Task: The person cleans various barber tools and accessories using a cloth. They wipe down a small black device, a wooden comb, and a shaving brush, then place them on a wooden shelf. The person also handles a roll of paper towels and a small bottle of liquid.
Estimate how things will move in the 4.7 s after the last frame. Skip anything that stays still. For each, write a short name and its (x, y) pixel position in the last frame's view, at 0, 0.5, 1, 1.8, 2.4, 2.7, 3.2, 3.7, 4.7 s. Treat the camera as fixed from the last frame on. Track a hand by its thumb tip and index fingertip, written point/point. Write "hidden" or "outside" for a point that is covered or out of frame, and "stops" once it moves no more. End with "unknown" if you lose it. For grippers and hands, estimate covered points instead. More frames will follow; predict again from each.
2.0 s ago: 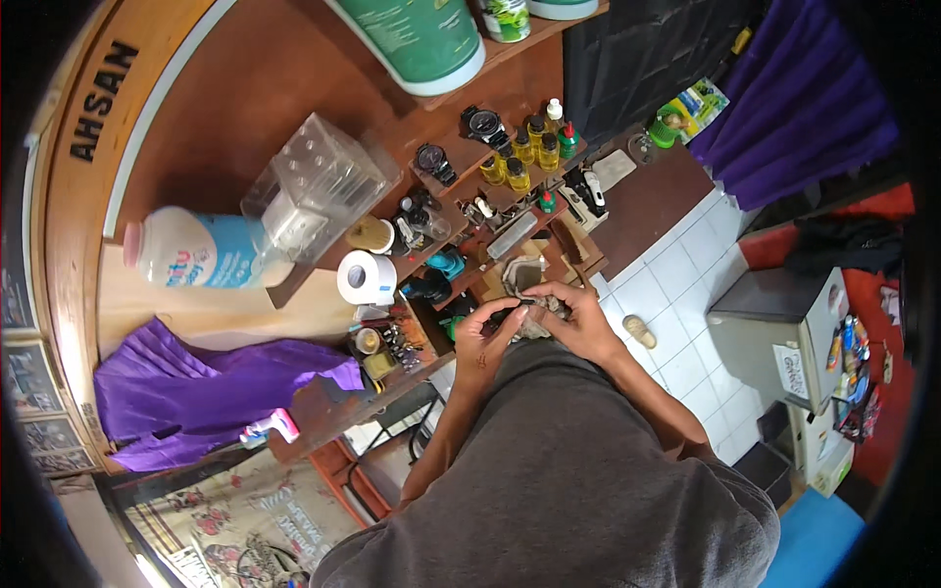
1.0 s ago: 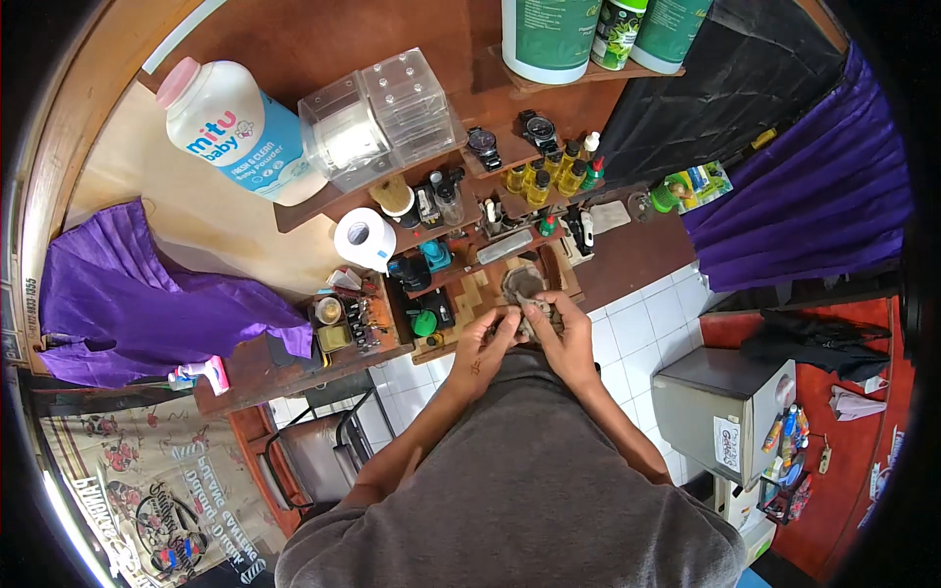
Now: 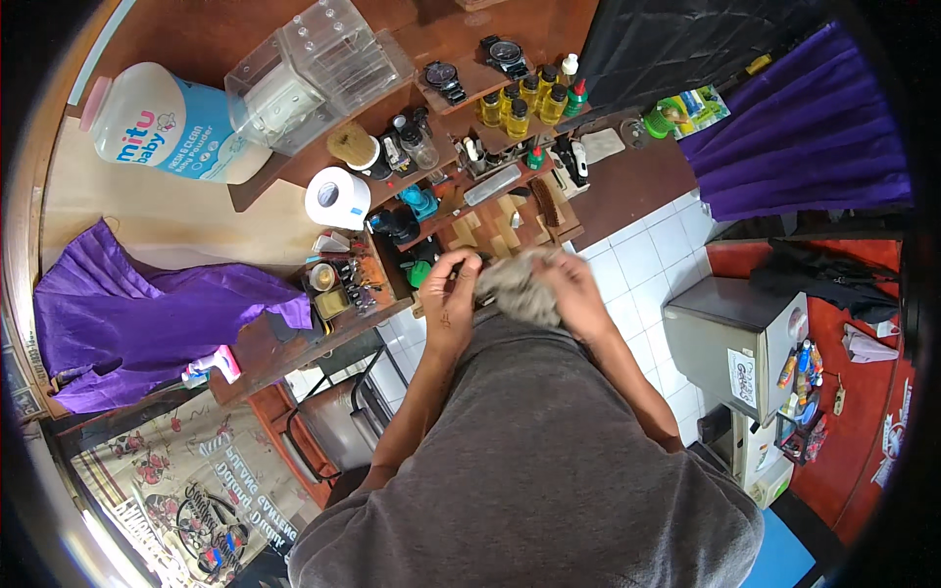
gray cleaning cloth: (520, 287) (526, 295) (548, 278) (534, 301) (525, 307) (549, 316) (560, 314) (552, 258) (551, 272)
small black device with round base: (466, 270) (478, 261) (486, 274) (523, 270) (491, 275) (513, 272) (542, 284) (507, 235) (502, 249)
left hand: (477, 260)/(480, 256) (477, 256)/(483, 258) (474, 264)/(486, 260) (517, 277)/(513, 273) (483, 261)/(487, 272) (487, 259)/(492, 248) (559, 284)/(555, 258) (487, 222)/(498, 209) (470, 231)/(504, 201)
right hand: (534, 266)/(521, 259) (518, 286)/(513, 284) (548, 266)/(547, 249) (539, 267)/(542, 273) (533, 273)/(530, 283) (543, 258)/(521, 268) (564, 241)/(548, 255) (540, 254)/(544, 226) (529, 270)/(527, 229)

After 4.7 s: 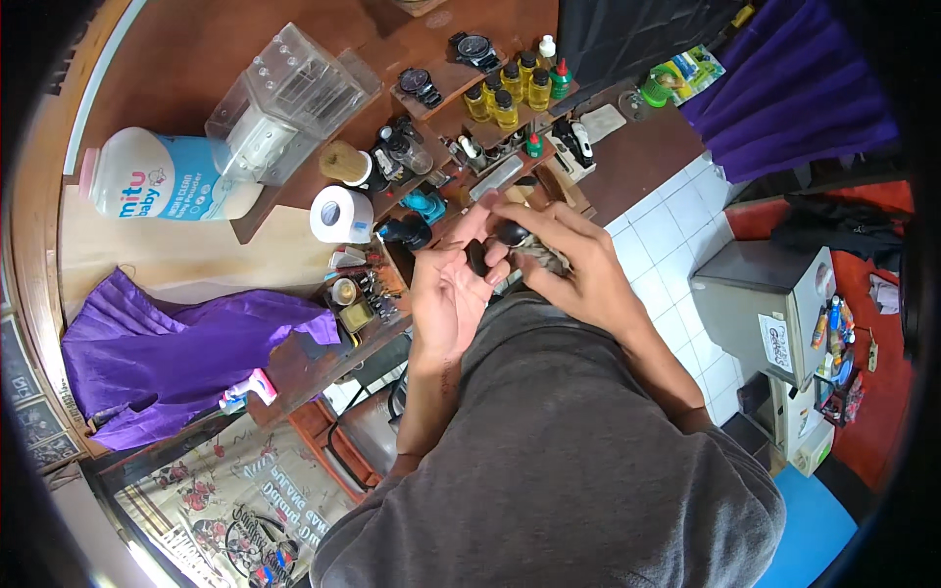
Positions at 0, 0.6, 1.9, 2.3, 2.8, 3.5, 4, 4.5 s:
gray cleaning cloth: (547, 262) (572, 261) (558, 264) (553, 283) (551, 298) (538, 306) (546, 304) (562, 308)
small black device with round base: (494, 245) (531, 236) (564, 220) (569, 217) (554, 232) (540, 247) stops
left hand: (458, 233)/(492, 197) (537, 245)/(531, 220) (498, 228)/(494, 196) (510, 219)/(483, 181) (521, 267)/(511, 211) (506, 278)/(497, 229) (503, 274)/(499, 228) (526, 288)/(502, 239)
right hand: (526, 262)/(516, 222) (543, 263)/(545, 205) (553, 239)/(553, 203) (559, 246)/(564, 183) (555, 256)/(567, 181) (545, 268)/(544, 189) (552, 272)/(540, 196) (550, 278)/(540, 202)

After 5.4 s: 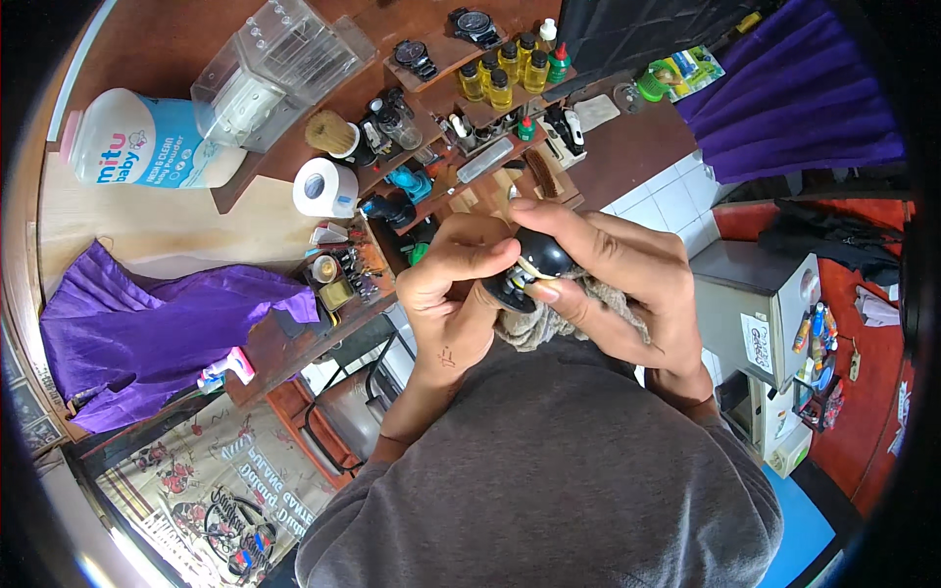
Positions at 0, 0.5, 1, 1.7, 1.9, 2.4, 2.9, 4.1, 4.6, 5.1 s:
gray cleaning cloth: (551, 319) (562, 231) (612, 188) (652, 218) (653, 217) (653, 222) (610, 244) (575, 205) (578, 181) (566, 256)
small black device with round base: (529, 268) (532, 197) (435, 79) (448, 43) (445, 50) (439, 52) (447, 48) stops
small white-capped bottle: hidden hidden hidden (555, 173) (555, 173) (555, 173) hidden (594, 205) hidden hidden
left hand: (517, 288)/(510, 245) (533, 224)/(519, 152) (456, 94)/(435, 63) (448, 52)/(446, 29) (445, 60)/(442, 34) (444, 67)/(435, 32) (520, 168)/(515, 141) (584, 222)/(584, 204) (583, 208)/(586, 195) (566, 246)/(564, 241)
right hand: (539, 295)/(525, 205) (557, 216)/(524, 153) (605, 167)/(606, 107) (653, 184)/(656, 164) (655, 180)/(655, 162) (656, 187)/(654, 173) (607, 217)/(610, 212) (600, 219)/(586, 205) (627, 205)/(598, 173) (588, 221)/(591, 224)

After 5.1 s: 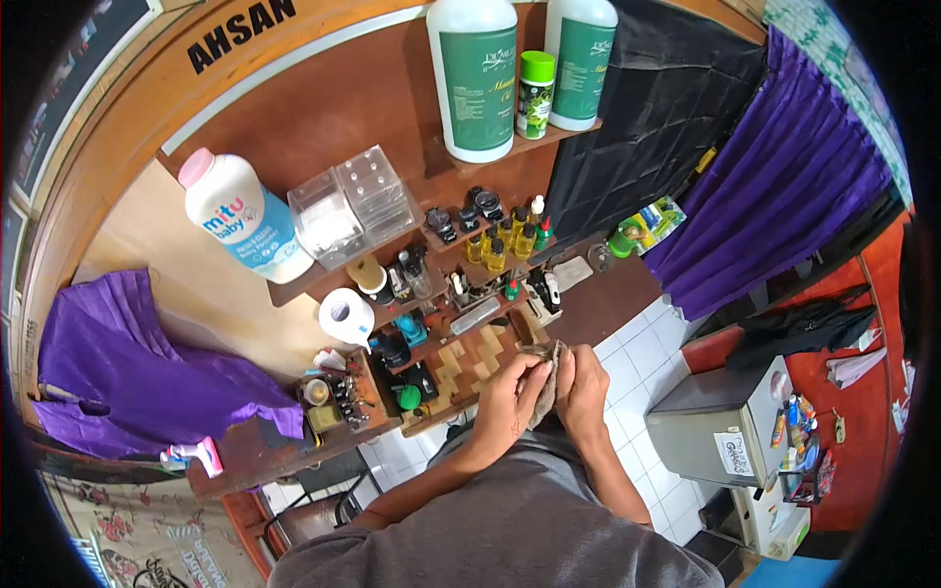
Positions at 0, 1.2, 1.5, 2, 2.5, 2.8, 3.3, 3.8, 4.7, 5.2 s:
gray cleaning cloth: (545, 379) (520, 349) (507, 357) (505, 369) (503, 367) (510, 380) (533, 345) (541, 339) (540, 331) (542, 330)
small white-capped bottle: hidden hidden (500, 333) (506, 340) (501, 343) (501, 347) (516, 292) (470, 199) (452, 202) (455, 203)
left hand: (546, 371)/(545, 368) (508, 339)/(517, 331) (505, 339)/(513, 334) (506, 349)/(507, 337) (500, 347)/(497, 332) (498, 343)/(499, 334) (501, 282)/(504, 276) (461, 192)/(457, 186) (447, 190)/(451, 185) (447, 190)/(450, 184)
right hand: (562, 352)/(565, 355) (521, 354)/(527, 324) (516, 344)/(518, 324) (520, 341)/(512, 331) (513, 339)/(504, 331) (513, 335)/(499, 341) (560, 312)/(551, 314) (554, 312)/(550, 314) stops

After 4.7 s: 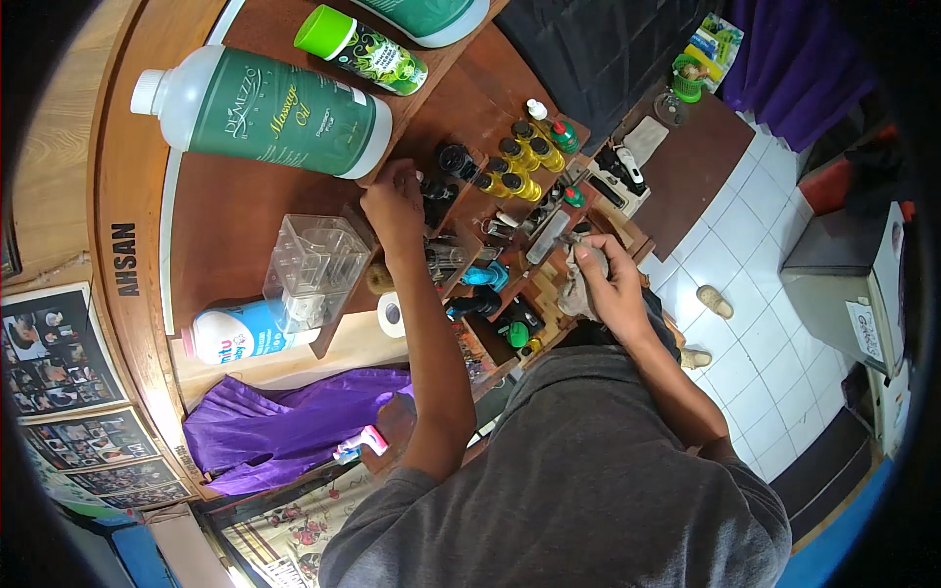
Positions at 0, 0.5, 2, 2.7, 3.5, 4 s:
gray cleaning cloth: (576, 285) (577, 284) (554, 301) (576, 333) (614, 396) (625, 383)
left hand: (408, 170)/(409, 162) (410, 169)/(408, 162) (546, 300)/(545, 274) (543, 330)/(554, 310) (640, 414)/(627, 401) (640, 396)/(609, 392)
right hand: (578, 251)/(581, 248) (579, 251)/(582, 248) (565, 298)/(550, 270) (592, 308)/(588, 312) (607, 397)/(605, 382) (629, 380)/(613, 364)

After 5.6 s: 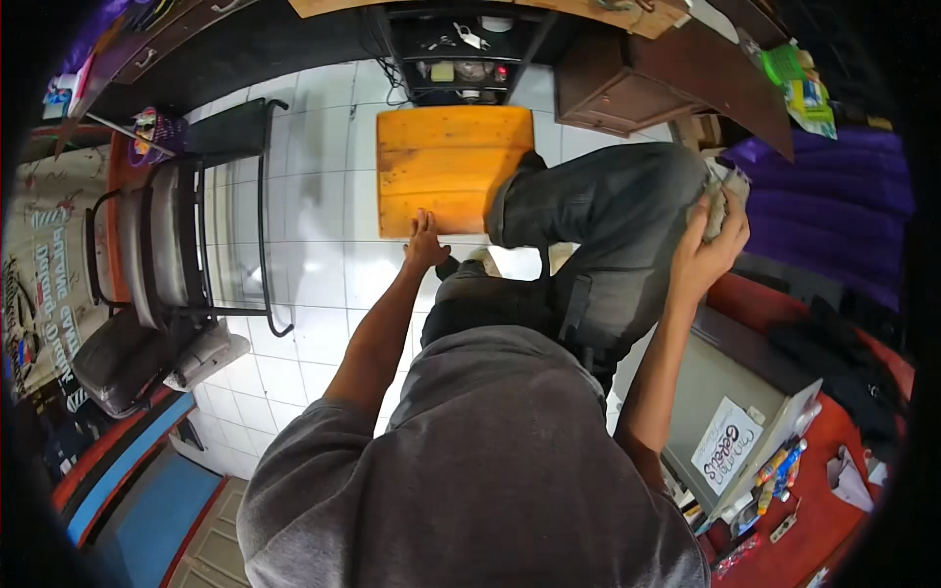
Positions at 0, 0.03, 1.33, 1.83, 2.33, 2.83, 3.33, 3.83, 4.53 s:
gray cleaning cloth: (718, 200) (725, 217) (665, 278) (600, 251) (594, 241) (515, 135) (508, 136) (496, 256) (553, 188)
orange wooden stool: (453, 171) (453, 171) (453, 171) (453, 171) (453, 171) (445, 178) (446, 178) (437, 298) (481, 290)
left hand: (446, 249)/(432, 213) (448, 251)/(433, 214) (553, 274)/(528, 258) (527, 271)/(505, 261) (509, 258)/(488, 259) (476, 214)/(476, 224) (480, 215)/(484, 223) (471, 342)/(472, 342) (569, 191)/(545, 180)
right hand: (703, 200)/(723, 190) (716, 215)/(735, 206) (664, 266)/(661, 258) (595, 247)/(588, 230) (590, 241)/(587, 221) (517, 142)/(512, 118) (501, 139)/(500, 108) (492, 265)/(479, 231) (572, 178)/(547, 170)

